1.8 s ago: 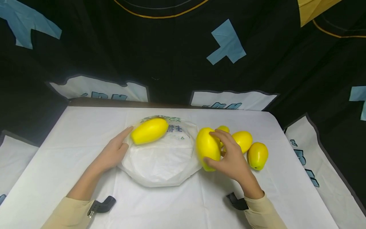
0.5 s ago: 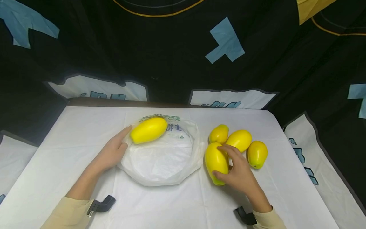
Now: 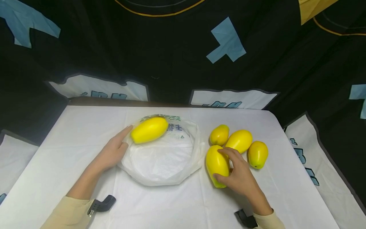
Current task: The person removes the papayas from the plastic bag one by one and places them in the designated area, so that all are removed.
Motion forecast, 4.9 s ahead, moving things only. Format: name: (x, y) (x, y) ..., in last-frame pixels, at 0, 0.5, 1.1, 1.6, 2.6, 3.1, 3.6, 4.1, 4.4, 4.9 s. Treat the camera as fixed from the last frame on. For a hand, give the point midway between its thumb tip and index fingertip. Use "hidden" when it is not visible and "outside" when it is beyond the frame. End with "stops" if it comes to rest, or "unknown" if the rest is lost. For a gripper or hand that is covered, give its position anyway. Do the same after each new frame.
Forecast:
right hand: (211, 163) (212, 163) (217, 147) (208, 139) (178, 126) (162, 125) (152, 128) (145, 129) (144, 129) (143, 131)

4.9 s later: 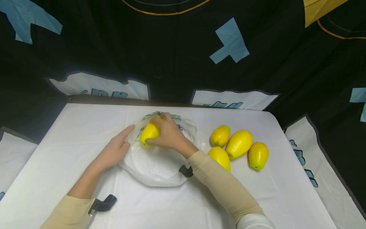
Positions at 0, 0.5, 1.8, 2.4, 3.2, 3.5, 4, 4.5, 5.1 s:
yellow papaya: (152, 132) (155, 135) (160, 138) (162, 139) (173, 138) (180, 137) (192, 137) (203, 138) (216, 141)
right hand: (145, 131) (146, 133) (150, 136) (152, 137) (164, 136) (171, 135) (184, 135) (195, 137) (208, 140)

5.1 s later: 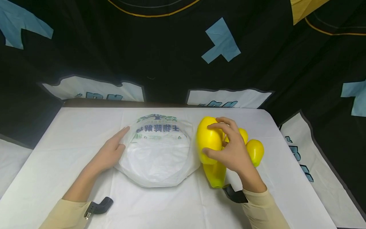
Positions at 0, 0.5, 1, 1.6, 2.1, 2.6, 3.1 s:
yellow papaya: (209, 140) (221, 143) (232, 148) (238, 159) (237, 165) (237, 175) (236, 182)
right hand: (202, 139) (214, 142) (224, 146) (230, 156) (229, 163) (228, 172) (226, 178)

